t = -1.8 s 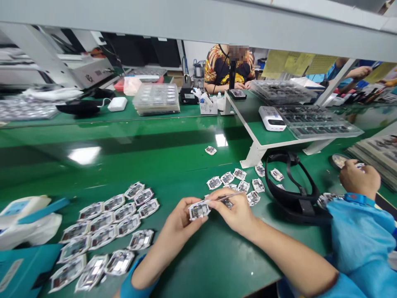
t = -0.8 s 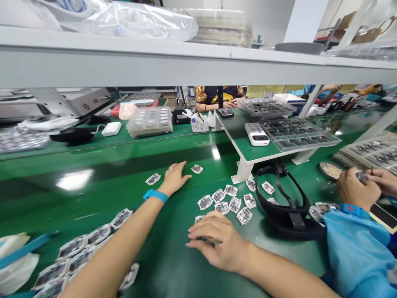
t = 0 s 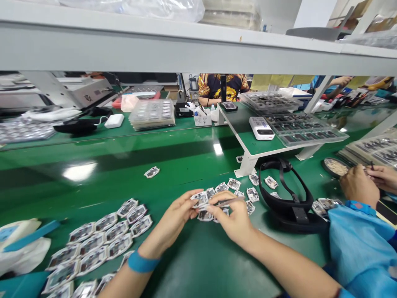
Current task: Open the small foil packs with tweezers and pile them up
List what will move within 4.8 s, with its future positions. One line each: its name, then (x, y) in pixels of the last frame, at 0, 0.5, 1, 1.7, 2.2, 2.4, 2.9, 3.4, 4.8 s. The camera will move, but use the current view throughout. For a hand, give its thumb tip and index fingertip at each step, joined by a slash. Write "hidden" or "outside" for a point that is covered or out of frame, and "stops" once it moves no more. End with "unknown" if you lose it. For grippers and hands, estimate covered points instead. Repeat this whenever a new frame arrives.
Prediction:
metal tweezers: (223, 202) (210, 216) (216, 209) (215, 208) (219, 204) (220, 203) (218, 203) (220, 202) (217, 204)
small silver-white foil pack: (200, 199) (186, 230) (180, 227) (178, 229) (176, 227) (178, 227) (179, 228) stops
left hand: (201, 197)/(204, 192) (199, 225)/(200, 217) (194, 220)/(199, 215) (192, 222)/(199, 218) (194, 223)/(197, 216) (195, 224)/(197, 216) (196, 227)/(198, 218) (197, 228)/(199, 218) (192, 221)/(199, 217)
right hand: (208, 206)/(207, 206) (196, 221)/(197, 222) (201, 217)/(201, 216) (202, 215)/(202, 212) (202, 214)/(204, 211) (202, 212)/(204, 211) (201, 212)/(205, 211) (202, 211)/(205, 211) (200, 214)/(203, 216)

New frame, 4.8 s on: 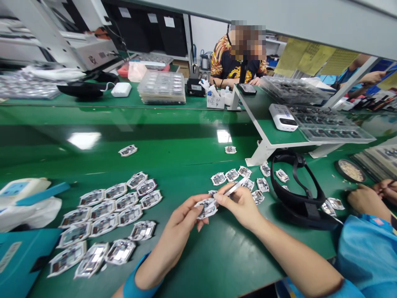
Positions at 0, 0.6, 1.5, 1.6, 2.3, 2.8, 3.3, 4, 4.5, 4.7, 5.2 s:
metal tweezers: (233, 189) (230, 190) (229, 193) (229, 193) (234, 196) (231, 193) (231, 205) (226, 197) (226, 195) (225, 196) (222, 196)
left hand: (206, 202)/(212, 199) (209, 207)/(213, 200) (208, 207)/(211, 199) (207, 206)/(211, 200) (206, 199)/(212, 198) (207, 199)/(211, 201) (205, 198)/(209, 201) (208, 201)/(211, 207) (209, 200)/(209, 207) (210, 201)/(210, 207) (210, 202)/(210, 203)
right hand: (216, 196)/(217, 198) (216, 195)/(217, 196) (215, 199)/(216, 199) (214, 198)/(215, 198) (217, 198)/(217, 199) (216, 198)/(218, 195) (213, 209)/(213, 208) (216, 200)/(215, 201) stops

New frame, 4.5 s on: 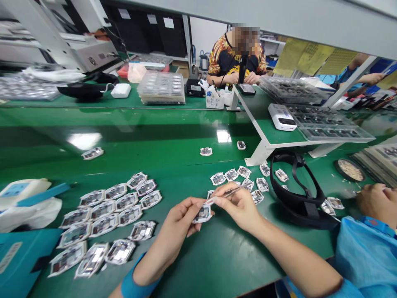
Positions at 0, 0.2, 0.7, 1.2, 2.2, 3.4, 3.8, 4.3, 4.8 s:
metal tweezers: (225, 195) (224, 196) (221, 196) (221, 198) (223, 203) (210, 214) (212, 212) (227, 193) (230, 189)
small silver-white foil pack: (202, 214) (202, 214) (204, 211) (205, 211) (202, 211) hidden (149, 147) stops
small silver-white foil pack: (206, 151) (206, 151) (206, 151) (206, 151) (206, 151) (206, 151) (194, 162) (203, 212) (198, 215)
left hand: (208, 200)/(209, 207) (209, 201)/(209, 207) (209, 202)/(209, 203) (207, 203)/(208, 203) (205, 201)/(207, 201) (190, 156)/(184, 145) (198, 168)/(191, 161) (205, 206)/(207, 195) (205, 207)/(209, 198)
right hand: (215, 199)/(215, 198) (214, 200)/(215, 200) (214, 199)/(214, 199) (213, 201)/(213, 200) (212, 207)/(211, 205) (200, 223)/(201, 217) (201, 220)/(203, 217) (213, 198)/(213, 197) (213, 197)/(214, 197)

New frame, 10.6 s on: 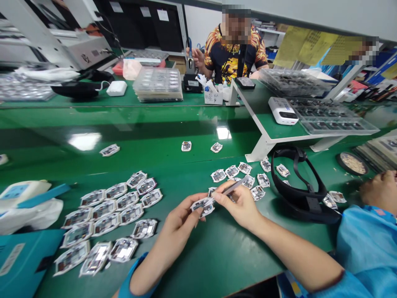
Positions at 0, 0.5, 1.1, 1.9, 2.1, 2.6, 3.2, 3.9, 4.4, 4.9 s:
left hand: (203, 205)/(208, 197) (203, 205)/(208, 198) (204, 206)/(208, 198) (202, 204)/(208, 198) (203, 204)/(209, 198) (203, 205)/(208, 199) (203, 204)/(207, 198) (204, 202)/(206, 195) (202, 197)/(206, 193) (201, 200)/(209, 197)
right hand: (214, 195)/(216, 195) (214, 193)/(216, 194) (214, 194)/(216, 193) (214, 197)/(215, 195) (214, 196)/(216, 195) (213, 197)/(214, 196) (214, 197)/(215, 196) (214, 195)/(214, 195) (216, 195)/(215, 194) (210, 201)/(211, 201)

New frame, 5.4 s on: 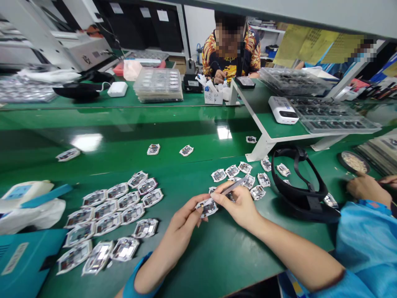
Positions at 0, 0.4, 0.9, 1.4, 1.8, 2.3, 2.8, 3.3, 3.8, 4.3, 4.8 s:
metal tweezers: (231, 187) (229, 188) (228, 191) (232, 188) (228, 193) (231, 209) (226, 194) (224, 193) (224, 199) stops
small silver-white foil pack: (207, 208) (207, 207) (206, 207) (202, 208) (203, 212) (199, 214) (201, 213) stops
left hand: (204, 205)/(211, 199) (206, 207)/(212, 198) (205, 206)/(210, 197) (198, 196)/(208, 195) (201, 200)/(207, 202) (202, 200)/(205, 203) (203, 200)/(208, 204) (207, 200)/(208, 206) (206, 201)/(208, 204) (206, 203)/(209, 201) (204, 201)/(208, 200)
right hand: (213, 195)/(214, 195) (213, 195)/(215, 195) (213, 197)/(214, 198) (214, 194)/(215, 191) (213, 199)/(213, 198) (212, 211)/(208, 213) (214, 200)/(213, 199) (211, 201)/(211, 200) (212, 202)/(211, 203) (213, 199)/(213, 201) (211, 203)/(210, 202)

